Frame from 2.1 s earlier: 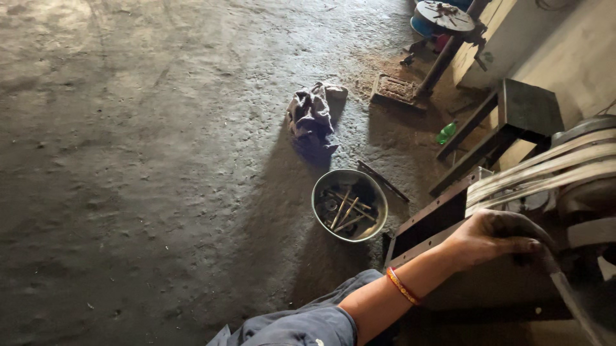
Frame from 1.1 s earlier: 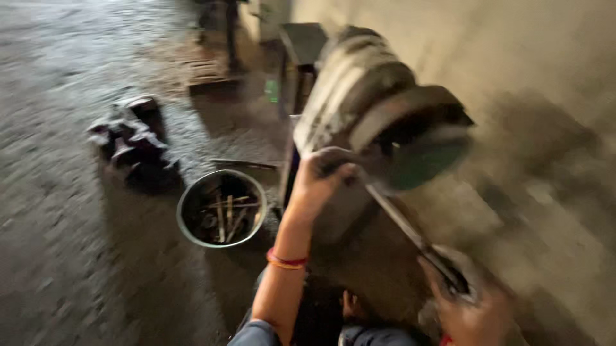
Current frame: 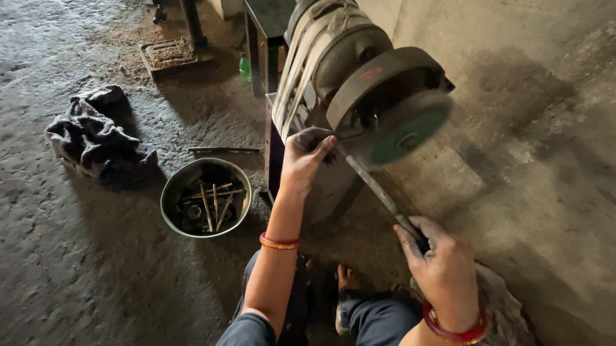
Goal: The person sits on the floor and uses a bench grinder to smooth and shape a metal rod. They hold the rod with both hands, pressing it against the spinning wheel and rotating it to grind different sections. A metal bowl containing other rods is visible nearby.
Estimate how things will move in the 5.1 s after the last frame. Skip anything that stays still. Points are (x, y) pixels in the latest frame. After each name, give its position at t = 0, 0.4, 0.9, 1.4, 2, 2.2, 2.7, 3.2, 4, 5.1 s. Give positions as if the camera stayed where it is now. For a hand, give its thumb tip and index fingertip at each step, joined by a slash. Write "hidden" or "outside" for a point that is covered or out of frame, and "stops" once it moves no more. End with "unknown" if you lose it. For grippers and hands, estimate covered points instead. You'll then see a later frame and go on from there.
metal rod: (366, 178) (362, 172) (347, 162) (342, 159) (359, 170) (362, 177) (353, 165) (345, 158) (359, 171) (350, 161)
left hand: (336, 139)/(335, 137) (327, 133)/(328, 132) (313, 128)/(312, 122) (311, 130)/(306, 117) (332, 140)/(329, 128) (337, 145)/(334, 136) (327, 136)/(325, 127) (311, 128)/(307, 121) (336, 138)/(333, 133) (314, 131)/(310, 122)
right hand: (399, 227)/(408, 223) (393, 216)/(409, 210) (377, 199)/(394, 201) (366, 193)/(381, 197) (385, 216)/(404, 221) (385, 224)/(406, 224) (380, 207)/(397, 209) (370, 188)/(386, 190) (388, 216)/(404, 216) (377, 192)/(394, 193)

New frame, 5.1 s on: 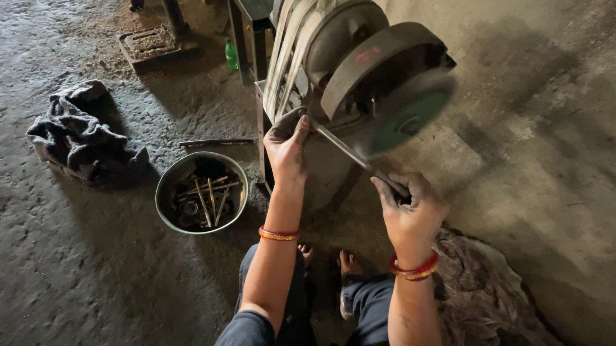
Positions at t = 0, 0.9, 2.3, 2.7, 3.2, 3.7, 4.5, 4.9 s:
metal rod: (345, 148) (355, 160) (345, 152) (346, 152) (362, 165) (364, 166) (345, 152) (346, 151)
left hand: (306, 118)/(302, 109) (329, 129)/(324, 122) (308, 122)/(304, 115) (308, 122)/(305, 115) (336, 138)/(333, 133) (337, 140)/(334, 132) (308, 127)/(304, 117) (309, 127)/(306, 117)
right hand: (374, 179)/(391, 180) (390, 199)/(409, 204) (372, 177)/(390, 180) (374, 181)/(393, 179) (398, 206)/(414, 198) (401, 201)/(415, 202) (370, 176)/(395, 181) (373, 173)/(395, 178)

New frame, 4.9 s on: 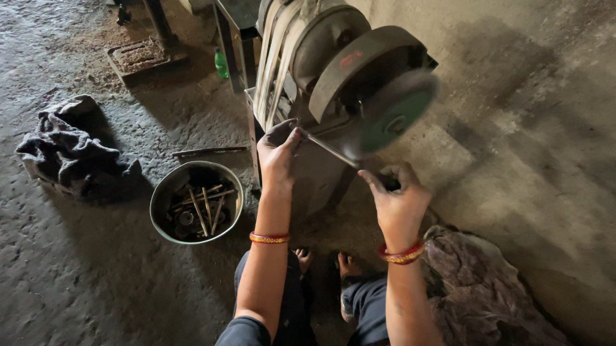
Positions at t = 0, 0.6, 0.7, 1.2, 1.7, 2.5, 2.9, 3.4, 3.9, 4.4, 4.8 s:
metal rod: (335, 153) (350, 164) (352, 165) (349, 163) (337, 160) (353, 164) (360, 170) (365, 174) (351, 163) (342, 156) (343, 157)
left hand: (298, 131)/(294, 121) (317, 138)/(317, 133) (318, 139)/(318, 135) (315, 140)/(316, 134) (295, 133)/(295, 124) (315, 141)/(317, 128) (328, 151)/(331, 136) (336, 150)/(337, 137) (316, 145)/(318, 129) (306, 139)/(306, 124) (307, 137)/(306, 124)
right hand: (361, 173)/(384, 176) (389, 193)/(404, 193) (392, 195)/(406, 195) (385, 191)/(399, 188) (364, 180)/(383, 181) (379, 192)/(394, 183) (391, 203)/(403, 199) (396, 212)/(409, 207) (383, 191)/(394, 190) (370, 181)/(386, 180) (370, 181)/(384, 179)

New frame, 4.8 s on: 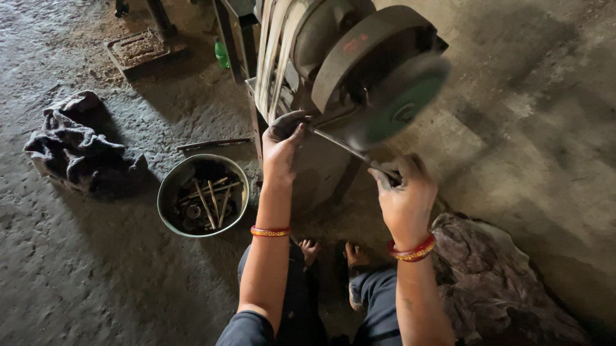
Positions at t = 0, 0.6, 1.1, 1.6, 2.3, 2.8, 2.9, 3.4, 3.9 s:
metal rod: (343, 145) (358, 157) (367, 163) (361, 160) (342, 144) (339, 143) (341, 145) (355, 153) (372, 166)
left hand: (305, 125)/(303, 112) (321, 132)/(318, 115) (331, 137)/(329, 129) (325, 133)/(324, 125) (301, 123)/(300, 118) (299, 124)/(298, 118) (301, 124)/(299, 115) (320, 128)/(318, 116) (338, 141)/(336, 132)
right hand: (370, 170)/(386, 168) (389, 194)/(399, 189) (398, 204)/(407, 203) (392, 194)/(400, 191) (368, 166)/(390, 167) (366, 165)/(386, 168) (368, 167)/(387, 167) (385, 187)/(402, 184) (402, 202)/(422, 195)

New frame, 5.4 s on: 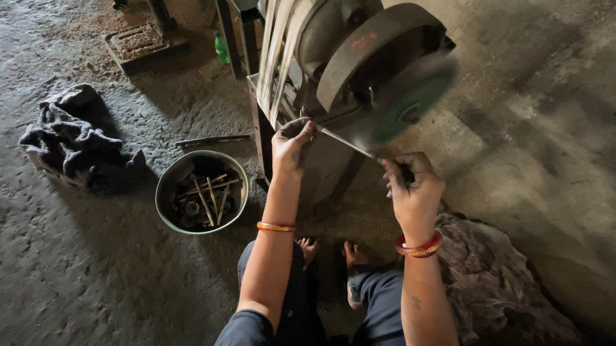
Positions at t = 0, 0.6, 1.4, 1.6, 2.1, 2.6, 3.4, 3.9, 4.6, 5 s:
metal rod: (350, 144) (345, 144) (351, 145) (355, 146) (357, 150) (372, 156) (348, 141) (358, 146) (376, 164) (358, 148)
left hand: (312, 123)/(310, 120) (299, 116)/(301, 114) (313, 119)/(311, 112) (318, 122)/(318, 114) (333, 125)/(333, 118) (335, 126)/(335, 122) (306, 116)/(307, 116) (321, 120)/(323, 119) (332, 122)/(333, 119) (322, 119)/(324, 114)
right hand: (384, 161)/(391, 163) (384, 166)/(393, 161) (398, 170)/(404, 173) (403, 173)/(410, 177) (398, 197)/(412, 190) (408, 189)/(424, 185) (391, 164)/(396, 160) (404, 179)/(411, 173) (406, 195)/(419, 192) (402, 184)/(415, 180)

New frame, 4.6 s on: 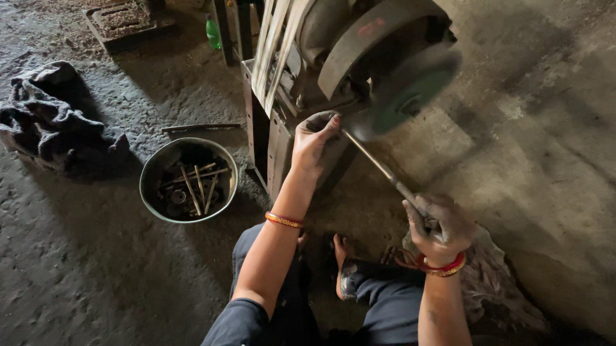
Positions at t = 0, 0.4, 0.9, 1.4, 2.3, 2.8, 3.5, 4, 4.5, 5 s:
metal rod: (379, 165) (363, 148) (354, 142) (353, 145) (345, 142) (346, 138) (352, 141) stops
left hand: (336, 119)/(337, 116) (326, 115)/(328, 110) (313, 113)/(313, 108) (306, 111)/(309, 99) (288, 104)/(290, 93) (296, 105)/(292, 87) (307, 110)/(303, 95) (300, 105)/(294, 86) (305, 107)/(302, 96) (301, 106)/(299, 94)
right hand: (409, 199)/(423, 197) (405, 187)/(420, 184) (393, 173)/(405, 169) (389, 182)/(406, 178) (385, 173)/(393, 167) (376, 167)/(388, 162) (389, 177)/(398, 174) (382, 165)/(389, 162) (394, 169)/(395, 174) (388, 161)/(390, 167)

